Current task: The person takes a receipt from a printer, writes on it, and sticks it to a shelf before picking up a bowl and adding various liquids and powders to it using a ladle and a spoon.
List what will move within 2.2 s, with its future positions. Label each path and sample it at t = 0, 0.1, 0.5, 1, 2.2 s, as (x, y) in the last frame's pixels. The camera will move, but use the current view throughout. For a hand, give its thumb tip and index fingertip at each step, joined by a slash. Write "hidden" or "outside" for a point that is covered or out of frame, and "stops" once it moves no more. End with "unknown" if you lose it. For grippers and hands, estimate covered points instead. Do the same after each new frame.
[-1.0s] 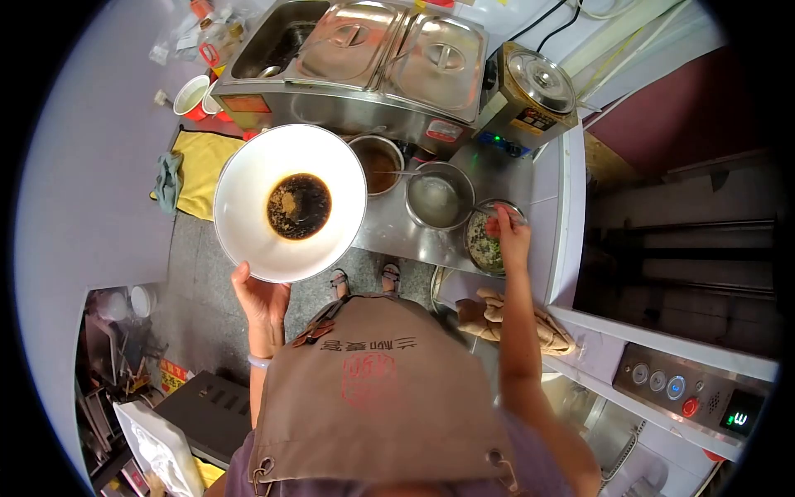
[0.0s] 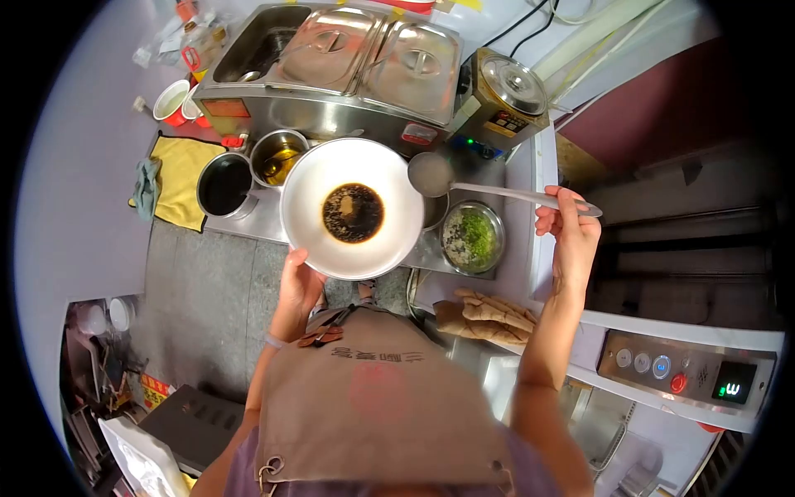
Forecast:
white bowl with dark sauce: (352, 209) (364, 208) (381, 204) (358, 209) outside
long-handled steel ladle: (494, 190) (482, 195) (443, 194) (508, 193) hidden
left hand: (302, 245)/(316, 223) (314, 240)/(326, 218) (327, 236)/(347, 216) (308, 260)/(321, 230) outside
right hand: (568, 187)/(550, 188) (556, 189)/(537, 190) (504, 256)/(499, 245) (566, 239)/(552, 226) outside/(250, 494)

